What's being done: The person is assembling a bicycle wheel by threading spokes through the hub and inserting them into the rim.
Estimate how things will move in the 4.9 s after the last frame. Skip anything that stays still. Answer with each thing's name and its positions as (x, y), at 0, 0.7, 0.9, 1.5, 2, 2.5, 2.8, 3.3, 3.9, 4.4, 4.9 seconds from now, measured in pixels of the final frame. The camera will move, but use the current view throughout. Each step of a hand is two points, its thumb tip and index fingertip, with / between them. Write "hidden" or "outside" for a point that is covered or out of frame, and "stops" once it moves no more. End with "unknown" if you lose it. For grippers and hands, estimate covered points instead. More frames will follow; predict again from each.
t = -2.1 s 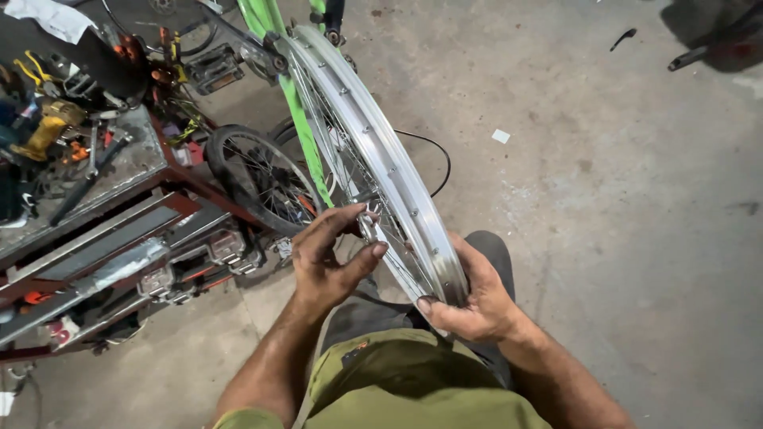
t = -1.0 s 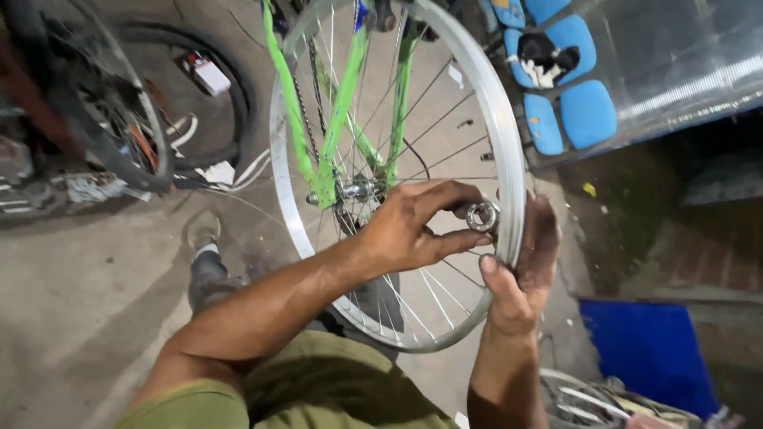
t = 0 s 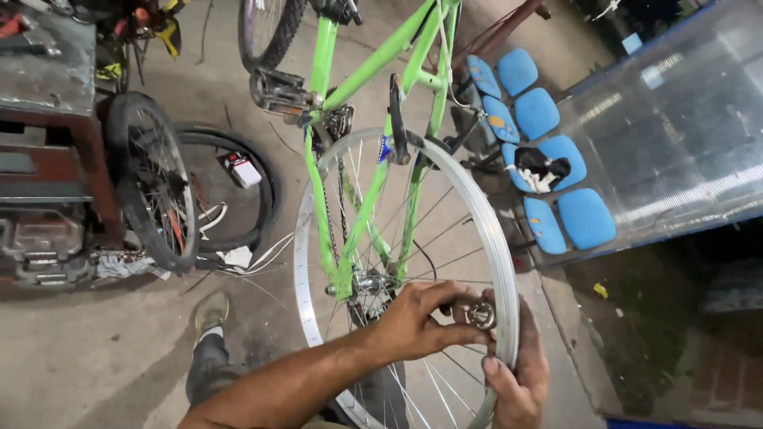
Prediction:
silver spoked bicycle wheel: (403, 284) (406, 283) (407, 282) (404, 269) (431, 266) (460, 264) (464, 268) (435, 280) (461, 273) (464, 271) (476, 274)
round metal spoke wrench: (480, 316) (483, 322) (483, 327) (478, 320) (479, 317) (464, 317) (465, 315) (470, 323) (469, 315) (467, 322) hidden
left hand: (483, 341)/(483, 301) (479, 314)/(477, 318) (474, 342)/(483, 309) (471, 320)/(478, 304) (477, 310)/(479, 300) (467, 307)/(457, 316) (465, 327)/(476, 302) (470, 332)/(478, 308) (472, 309)/(476, 307) (465, 326)/(479, 305) (453, 323)/(469, 298)
right hand: (490, 360)/(516, 294) (492, 370)/(511, 307) (492, 371)/(508, 317) (485, 370)/(512, 312) (484, 367)/(512, 307) (488, 361)/(514, 299) (488, 361)/(510, 304) (478, 370)/(499, 312) (483, 365)/(518, 302) (483, 367)/(511, 309) (480, 362)/(504, 297)

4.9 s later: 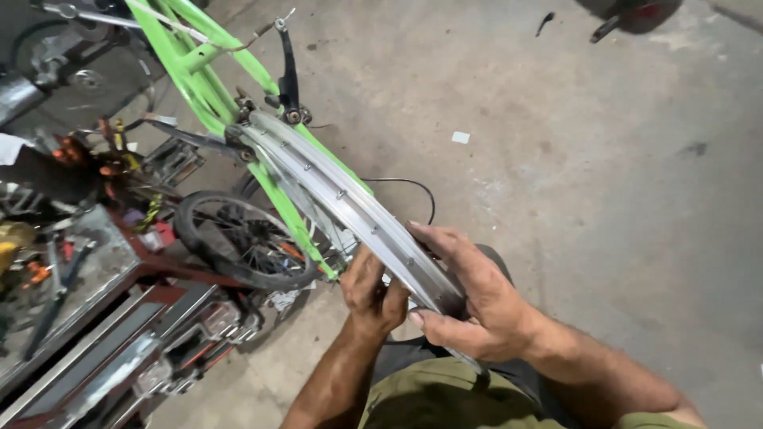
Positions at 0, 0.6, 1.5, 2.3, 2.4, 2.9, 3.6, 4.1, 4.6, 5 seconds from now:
silver spoked bicycle wheel: (360, 232) (365, 224) (361, 242) (323, 255) (328, 248) (340, 235) (326, 254) (350, 240) (335, 253) (350, 241)
round metal spoke wrench: hidden hidden hidden (356, 280) (364, 293) (383, 283) (406, 263) (402, 273) (412, 268) (419, 266)
left hand: (404, 273)/(383, 251) (391, 269)/(402, 255) (414, 279)/(397, 270) (360, 284)/(349, 258) (368, 296)/(358, 273) (381, 281)/(374, 262) (409, 303)/(416, 255) (418, 298)/(390, 250) (402, 280)/(403, 253) (404, 285)/(412, 241)
right hand: (418, 316)/(414, 228) (417, 317)/(426, 241) (422, 323)/(431, 233) (412, 306)/(407, 214) (431, 319)/(429, 233) (443, 318)/(449, 229) (425, 332)/(426, 239) (454, 312)/(463, 240) (438, 316)/(428, 245) (449, 305)/(443, 234)

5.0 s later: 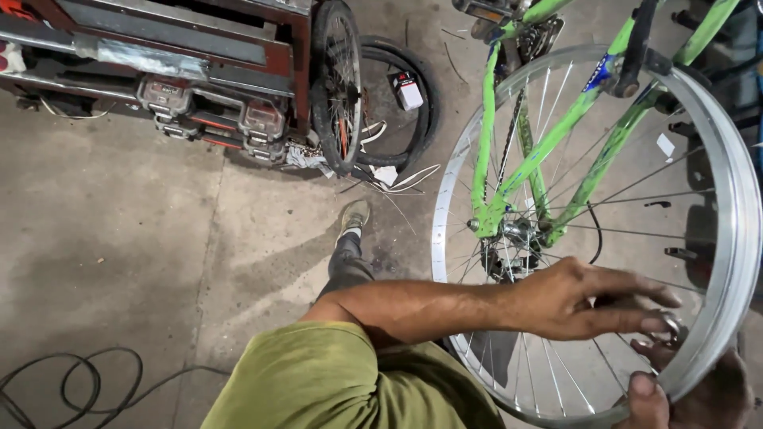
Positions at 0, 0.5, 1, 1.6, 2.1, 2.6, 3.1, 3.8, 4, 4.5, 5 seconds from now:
silver spoked bicycle wheel: (578, 232) (578, 234) (573, 244) (575, 245) (571, 245) (575, 249) (580, 249) (693, 281) (687, 283) (682, 278) (673, 265)
round metal spoke wrench: (668, 329) (670, 332) (670, 347) (663, 333) (648, 338) (654, 321) (641, 324) (624, 327) (619, 328) (616, 325) (613, 322)
left hand: (640, 327)/(669, 303) (637, 343)/(675, 303) (642, 349)/(675, 325) (640, 335)/(670, 310) (632, 355)/(669, 317) (641, 340)/(665, 307) (636, 347)/(658, 320) (627, 338)/(657, 311) (616, 322)/(640, 307) (613, 335)/(639, 309) (606, 299)/(616, 283)
right hand: (639, 372)/(690, 323) (642, 376)/(664, 337) (736, 340)/(694, 356) (622, 385)/(662, 344) (618, 379)/(678, 330) (620, 376)/(712, 326) (595, 373)/(670, 342) (651, 396)/(708, 328) (637, 387)/(703, 327) (629, 388)/(691, 337) (629, 386)/(699, 330)

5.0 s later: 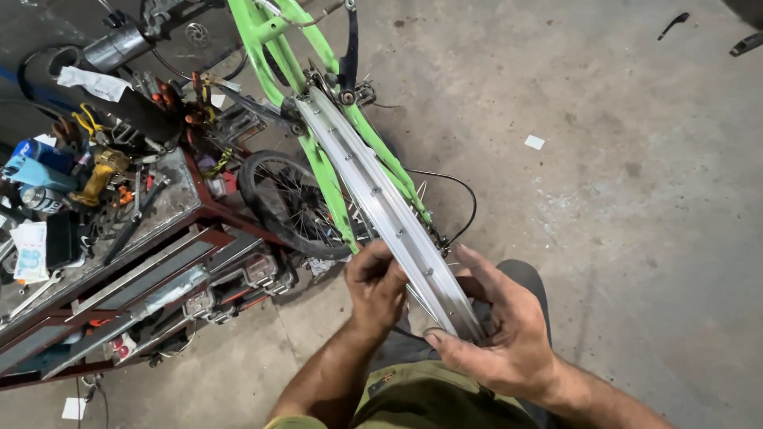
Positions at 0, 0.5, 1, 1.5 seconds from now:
left hand: (408, 266)/(403, 249) (413, 282)/(418, 254) (424, 295)/(432, 266) (418, 286)/(432, 265)
right hand: (432, 338)/(461, 246) (431, 333)/(445, 247) (430, 337)/(458, 266) (431, 335)/(455, 255)

